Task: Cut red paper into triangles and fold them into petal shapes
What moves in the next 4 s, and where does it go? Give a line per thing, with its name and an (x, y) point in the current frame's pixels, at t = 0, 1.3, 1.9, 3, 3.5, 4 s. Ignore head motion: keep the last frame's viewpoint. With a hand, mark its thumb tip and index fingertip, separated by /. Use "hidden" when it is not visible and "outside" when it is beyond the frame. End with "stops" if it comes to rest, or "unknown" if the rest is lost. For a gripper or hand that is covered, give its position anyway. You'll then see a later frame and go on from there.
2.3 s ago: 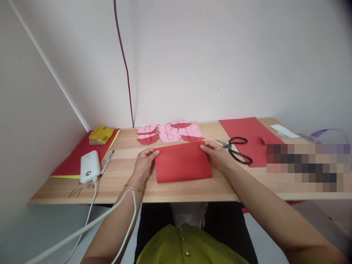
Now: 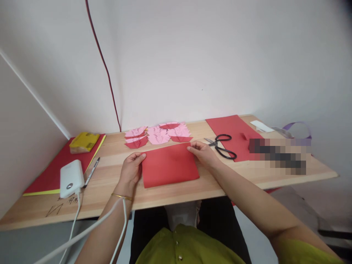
red paper sheet: (169, 165) (174, 169) stops
left hand: (146, 156)/(143, 156) (149, 160)/(149, 164) (150, 161)/(153, 161) (166, 190)/(167, 159) (165, 188)/(166, 162) (172, 170)/(170, 156)
right hand: (188, 148)/(190, 149) (190, 153)/(189, 152) (189, 153)/(187, 154) (188, 163)/(187, 156) (182, 157)/(188, 155) (181, 168)/(188, 157)

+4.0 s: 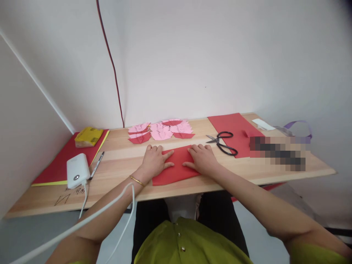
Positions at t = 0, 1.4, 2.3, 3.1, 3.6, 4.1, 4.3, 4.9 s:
left hand: (175, 164)/(173, 151) (190, 212)/(189, 168) (166, 222)/(162, 186) (163, 215)/(162, 186) (165, 213)/(163, 186) (176, 189)/(173, 176) (182, 175)/(181, 162) (172, 176)/(174, 164)
right hand: (183, 163)/(190, 152) (193, 177)/(189, 150) (194, 178)/(189, 150) (163, 229)/(158, 184) (198, 202)/(199, 174) (181, 203)/(181, 172) (176, 210)/(177, 177) (216, 178)/(216, 168)

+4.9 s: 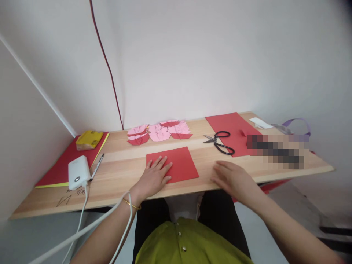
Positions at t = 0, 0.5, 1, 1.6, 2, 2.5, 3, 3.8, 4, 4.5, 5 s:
black-handled scissors: (219, 142) (219, 141) (209, 150) (207, 151) (206, 150) (204, 149) (203, 154) (201, 166) (202, 169) (201, 169) (198, 170)
left hand: (170, 175)/(172, 164) (171, 158)/(170, 150) (169, 158)/(167, 152) (169, 153)/(169, 149) (170, 151)/(170, 154) (171, 151)/(174, 151) (171, 151)/(173, 151) (181, 167)/(184, 159) (181, 169)/(182, 156) unknown
right hand: (213, 177)/(213, 167) (212, 146)/(215, 141) (210, 157)/(203, 149) (208, 156)/(202, 151) (207, 156)/(201, 151) (206, 156)/(199, 150) (206, 160)/(199, 155) (205, 174)/(199, 171) (207, 177)/(200, 173) (205, 178)/(199, 173) (201, 180)/(198, 177)

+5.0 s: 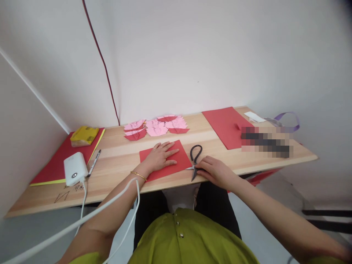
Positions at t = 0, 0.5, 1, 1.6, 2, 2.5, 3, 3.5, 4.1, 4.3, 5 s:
black-handled scissors: (195, 163) (192, 165) (190, 167) (188, 169) (185, 171) (178, 174) (174, 181) (189, 167) (192, 165) (195, 163) (174, 177)
right hand: (198, 172)/(195, 169) (195, 174)/(192, 171) (193, 174)/(190, 171) (189, 175)/(187, 173) (185, 176)/(183, 174) (180, 178)/(177, 176) (177, 186)/(175, 183) (193, 175)/(190, 172) (195, 173)/(192, 171) (198, 171)/(194, 168) (176, 181)/(177, 179)

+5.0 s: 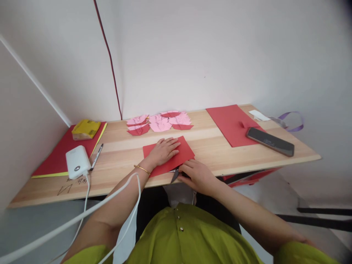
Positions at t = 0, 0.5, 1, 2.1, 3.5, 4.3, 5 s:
black-handled scissors: (178, 172) (179, 174) (176, 173) (167, 174) (161, 189) (221, 141) (227, 145)
left hand: (178, 152)/(181, 144) (167, 157)/(173, 153) (161, 163)/(166, 159) (161, 163)/(166, 158) (161, 163)/(166, 156) (163, 171)/(167, 157) (163, 147)/(157, 146)
right hand: (180, 177)/(181, 174) (182, 177)/(179, 174) (181, 177)/(179, 175) (174, 179)/(173, 179) (167, 193)/(167, 194) (214, 146)/(212, 146) (198, 154)/(196, 144)

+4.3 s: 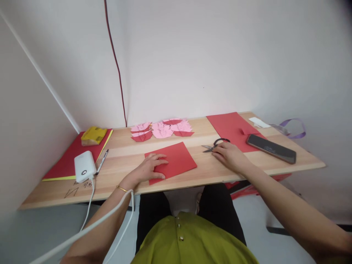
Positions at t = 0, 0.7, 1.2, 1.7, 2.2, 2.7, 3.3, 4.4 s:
red paper sheet: (171, 162) (170, 158) (173, 151) (168, 153) (176, 151) (182, 170) (176, 159) (177, 165)
red paper half-sheet: hidden hidden (184, 144) (216, 125) (217, 130) stops
left hand: (164, 176)/(168, 163) (165, 153)/(160, 152) (163, 149)/(164, 144) (158, 153)/(159, 146) (166, 154)/(165, 147) (167, 161)/(171, 158) (165, 160)/(168, 155) (163, 160)/(162, 162)
right hand: (214, 153)/(212, 152) (198, 160)/(196, 150) (189, 153)/(185, 156) (229, 122)/(231, 130) (191, 157)/(182, 148) (196, 169)/(189, 167) (191, 162)/(192, 159) (194, 157)/(192, 161)

